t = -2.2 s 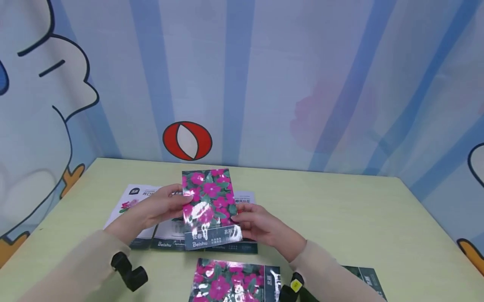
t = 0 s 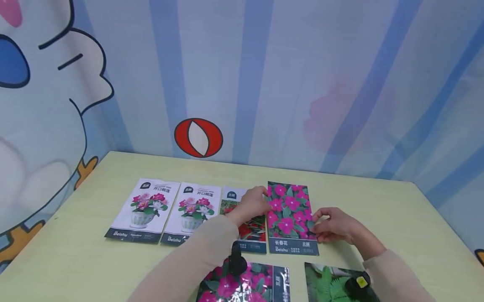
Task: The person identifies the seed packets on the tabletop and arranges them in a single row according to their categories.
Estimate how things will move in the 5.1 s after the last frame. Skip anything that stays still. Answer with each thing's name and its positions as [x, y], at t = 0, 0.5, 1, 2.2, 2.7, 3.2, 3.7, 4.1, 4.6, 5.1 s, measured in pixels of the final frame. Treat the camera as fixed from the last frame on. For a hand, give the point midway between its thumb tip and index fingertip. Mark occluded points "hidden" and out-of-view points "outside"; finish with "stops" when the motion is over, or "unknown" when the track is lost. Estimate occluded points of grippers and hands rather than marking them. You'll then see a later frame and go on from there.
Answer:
pink periwinkle seed packet: [244, 288] [244, 288] [244, 288] [244, 288] [244, 288] [239, 284] [244, 282] [255, 283] [264, 259] [278, 216]
left hand: [267, 197] [267, 197] [259, 188] [196, 247] [203, 254] [207, 254] [219, 245] [234, 238] [241, 221] [255, 203]
right hand: [304, 220] [303, 221] [306, 222] [303, 257] [289, 263] [285, 263] [282, 268] [277, 272] [281, 241] [287, 216]

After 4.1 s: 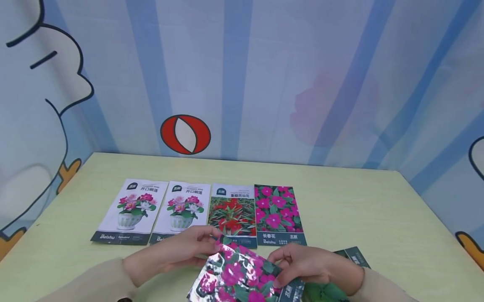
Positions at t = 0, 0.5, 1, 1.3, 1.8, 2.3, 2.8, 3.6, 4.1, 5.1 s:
pink periwinkle seed packet: [247, 278] [256, 254] [268, 210] [277, 197] [291, 191] [308, 195] [319, 203] [323, 210] stops
left hand: [224, 235] [231, 218] [245, 199] [253, 198] [268, 193] [283, 195] [295, 202] [298, 208] [297, 210] [266, 243]
right hand: [267, 266] [272, 235] [277, 210] [284, 200] [301, 193] [318, 195] [328, 203] [330, 209] [333, 212] [358, 241]

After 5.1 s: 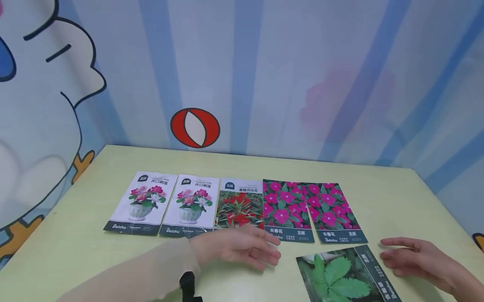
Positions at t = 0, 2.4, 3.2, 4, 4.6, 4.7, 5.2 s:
green mimosa seed packet: [347, 278] [321, 249] [316, 249] [327, 214] [344, 188] [347, 187] [361, 197]
left hand: [274, 240] [288, 236] [290, 210] [301, 198] [312, 177] [315, 177] [328, 185]

